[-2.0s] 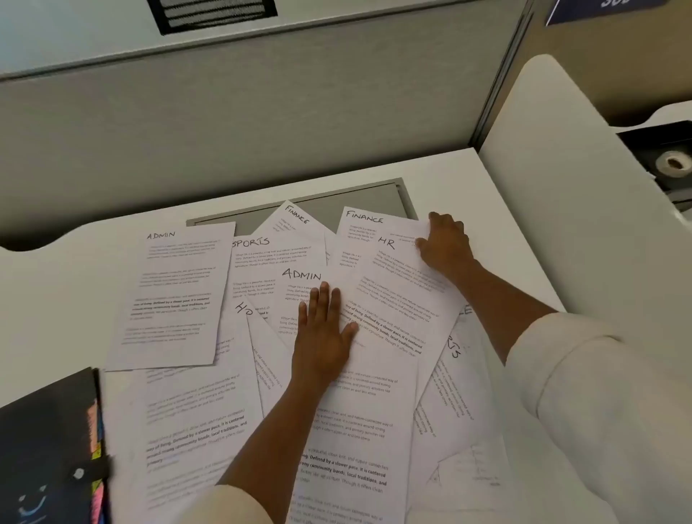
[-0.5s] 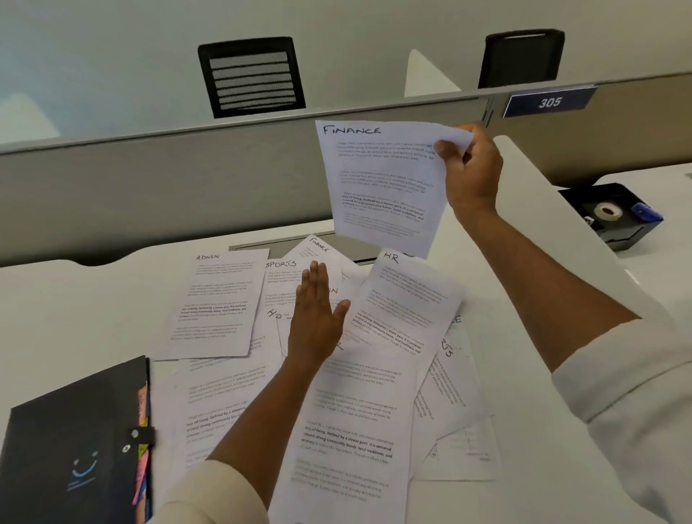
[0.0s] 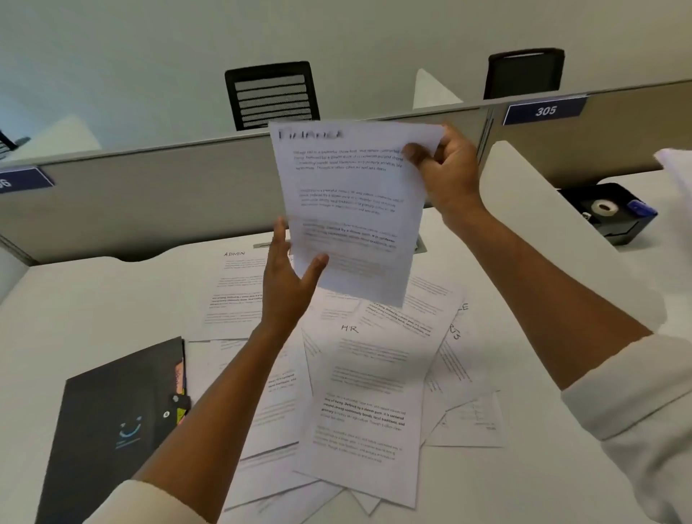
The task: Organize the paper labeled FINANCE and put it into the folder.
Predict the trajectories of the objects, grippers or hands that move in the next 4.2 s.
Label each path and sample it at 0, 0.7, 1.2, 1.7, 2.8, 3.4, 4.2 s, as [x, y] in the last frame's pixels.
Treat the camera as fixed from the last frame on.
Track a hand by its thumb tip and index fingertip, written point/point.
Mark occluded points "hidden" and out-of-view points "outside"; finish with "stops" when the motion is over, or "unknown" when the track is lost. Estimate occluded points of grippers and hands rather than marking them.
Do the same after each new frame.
FINANCE text sheet with black heading: [355, 211] [348, 324] [348, 363] [348, 374] [364, 369] [375, 367] [381, 363]
FINANCE worksheet with blue heading and pictures: [470, 416] [470, 416] [470, 416] [470, 416] [467, 420] [498, 386] [496, 268]
left hand: [327, 255]/[285, 220] [319, 345]/[318, 342] [322, 371]/[319, 368] [325, 380]/[320, 377] [341, 371]/[334, 367] [349, 369]/[343, 365] [353, 365]/[349, 360]
right hand: [405, 145]/[415, 136] [385, 310]/[390, 307] [384, 351]/[385, 341] [430, 365]/[430, 362] [476, 413]/[501, 406] [535, 397]/[536, 391] [552, 313]/[558, 306]

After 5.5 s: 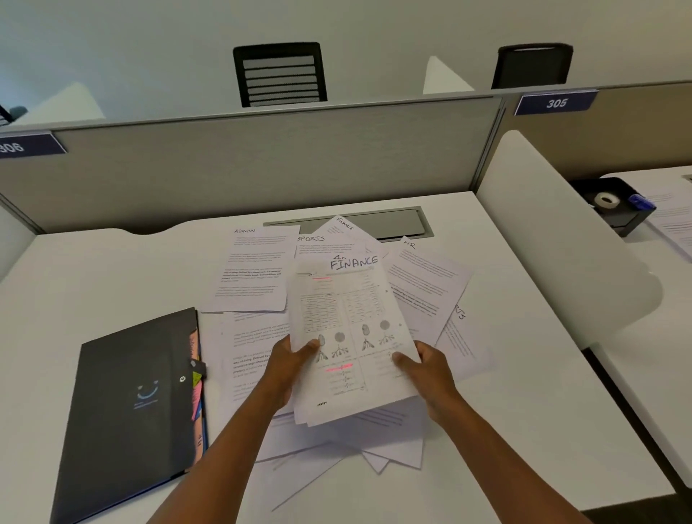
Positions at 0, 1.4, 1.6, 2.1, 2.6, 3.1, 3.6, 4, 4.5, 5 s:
FINANCE worksheet with blue heading and pictures: [348, 335] [297, 331] [305, 344] [297, 334] [291, 313] [291, 317] [290, 317] [293, 318] [283, 304] [271, 315]
FINANCE text sheet with small black heading: [344, 232] [344, 232] [344, 232] [344, 232] [344, 232] [344, 232] [347, 238] [346, 236] [351, 198] [374, 185]
left hand: [321, 339]/[316, 330] [276, 360]/[272, 340] [278, 364]/[273, 343] [272, 343]/[274, 339] [266, 319]/[267, 317] [268, 321]/[269, 321] [269, 322]/[270, 322] [269, 322]/[270, 322] [261, 309]/[260, 308] [249, 320]/[251, 318]
right hand: [394, 352]/[396, 347] [327, 355]/[342, 336] [333, 363]/[347, 344] [331, 356]/[341, 335] [330, 316]/[333, 313] [368, 252]/[371, 248] [367, 255]/[385, 243] [368, 252]/[381, 244] [383, 182]/[390, 184] [413, 134]/[418, 139]

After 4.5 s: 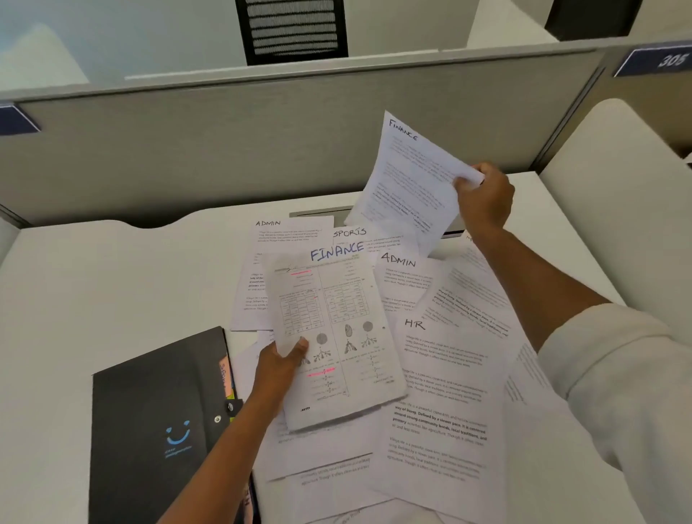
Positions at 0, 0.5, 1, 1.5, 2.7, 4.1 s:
FINANCE worksheet with blue heading and pictures: [333, 335] [329, 358] [289, 343] [283, 368] hidden hidden
FINANCE text sheet with small black heading: [409, 192] [469, 195] [392, 374] [381, 405] [380, 386] [359, 399]
HR text sheet: [446, 411] [446, 411] [446, 411] [446, 411] [446, 411] [476, 395]
left hand: [305, 338]/[302, 333] [299, 366]/[299, 358] [316, 385]/[315, 375] [321, 401]/[325, 391] [340, 407]/[330, 383] [332, 400]/[323, 391]
right hand: [458, 177]/[465, 178] [555, 129]/[555, 134] [452, 280]/[456, 290] [429, 308]/[432, 308] [417, 391]/[424, 369] [490, 404]/[492, 366]

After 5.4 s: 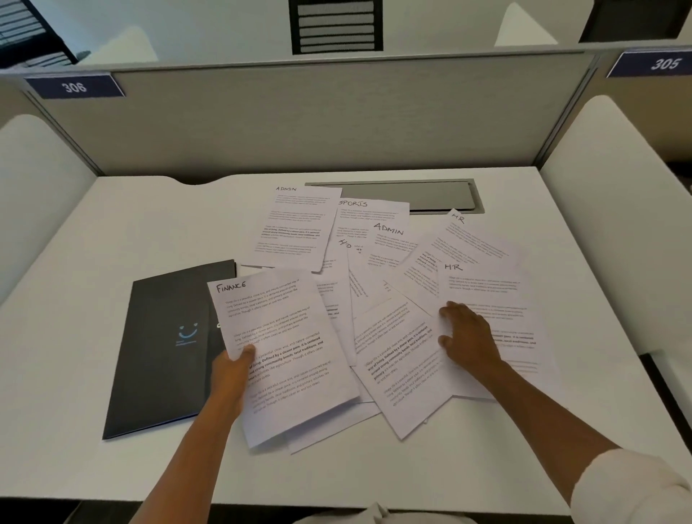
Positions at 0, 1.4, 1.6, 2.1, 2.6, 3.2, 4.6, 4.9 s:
FINANCE text sheet with small black heading: [283, 351] [235, 343] [248, 342] [264, 338] [268, 337] [267, 341] [273, 336] [275, 335]
HR text sheet: [497, 326] [471, 333] stops
HR text sheet: [398, 351] [341, 312] [366, 312] [415, 292] [438, 268] [408, 268] stops
ADMIN text sheet: hidden [360, 383] [360, 383] [360, 383] [360, 383] [377, 352] [405, 372] [406, 333]
left hand: [252, 346]/[251, 344] [202, 336]/[204, 333] [214, 333]/[217, 329] [232, 332]/[233, 327] [237, 329]/[236, 325] [236, 331]/[236, 328] [242, 325]/[242, 322] [243, 325]/[244, 323]
right hand: [441, 336]/[443, 310] [383, 330]/[401, 322] [408, 333]/[421, 330] [458, 319]/[472, 316] [461, 293]/[482, 298] [343, 369]/[367, 348] [380, 373]/[388, 362] [399, 347]/[401, 337]

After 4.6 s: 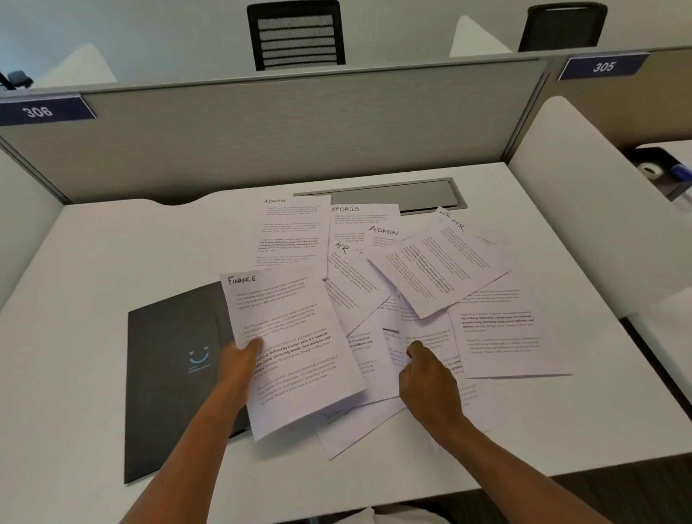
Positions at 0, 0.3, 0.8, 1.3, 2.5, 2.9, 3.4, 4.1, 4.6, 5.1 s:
FINANCE text sheet with small black heading: [292, 348] [294, 347] [287, 345] [274, 350] [295, 351] [310, 348] [330, 347] [298, 363] [262, 365] [254, 365]
ADMIN text sheet: [438, 362] [434, 325] [447, 303] [473, 352] stops
ADMIN text sheet: [370, 357] [370, 357] [370, 357] [361, 345] [412, 297] [458, 274] [483, 260] [481, 287] stops
HR text sheet: [353, 286] [353, 286] [353, 286] [353, 286] [353, 286] [353, 286] [353, 286] [353, 286] [370, 310] [363, 312]
FINANCE text sheet with large dark heading: [351, 427] [351, 427] [351, 427] [351, 427] [351, 427] [351, 427] [351, 427] [351, 427] [351, 427] [358, 401]
left hand: [261, 340]/[259, 339] [262, 341]/[261, 339] [255, 341]/[254, 338] [242, 347]/[241, 344] [260, 343]/[260, 338] [277, 341]/[275, 336] [296, 341]/[291, 337] [264, 360]/[263, 359] [230, 361]/[225, 359] [221, 363]/[220, 361]
right hand: [404, 368]/[409, 357] [419, 341]/[419, 331] [448, 318]/[441, 304] [382, 336]/[394, 327] [452, 292]/[459, 292] [495, 280]/[500, 278] [516, 277]/[519, 276] [422, 306]/[422, 291] [392, 330]/[391, 319] [366, 359]/[369, 330]

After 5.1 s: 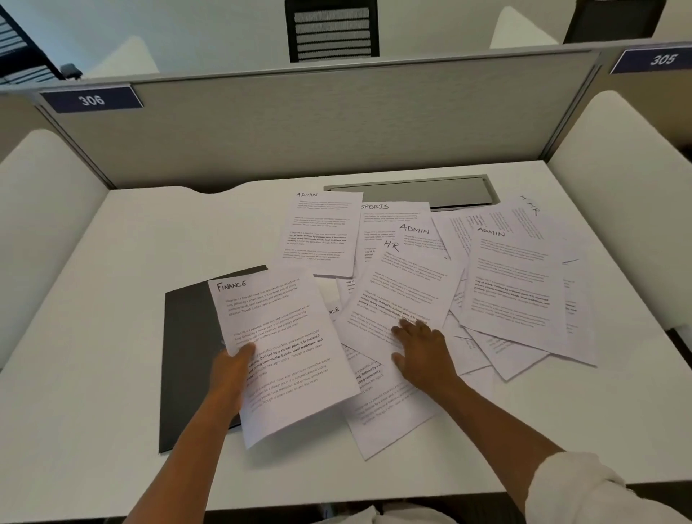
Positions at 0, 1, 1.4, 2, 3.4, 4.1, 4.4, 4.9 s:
FINANCE text sheet with small black heading: [283, 351] [256, 366] [257, 370] [276, 364] hidden hidden hidden hidden
FINANCE text sheet with large dark heading: [384, 394] [370, 365] [376, 367] [320, 315] [280, 319] [407, 279] [414, 297] [423, 289]
left hand: [253, 346]/[251, 345] [225, 363]/[225, 364] [225, 365]/[225, 365] [246, 354]/[248, 349] [239, 320]/[254, 313] [370, 290]/[372, 278] [387, 305]/[383, 285] [396, 305]/[396, 295]
right hand: [393, 354]/[397, 325] [344, 406]/[357, 377] [360, 416]/[358, 395] [309, 355]/[312, 355] [319, 298]/[330, 284] [447, 285]/[450, 276] [451, 311]/[452, 293] [465, 316]/[464, 298]

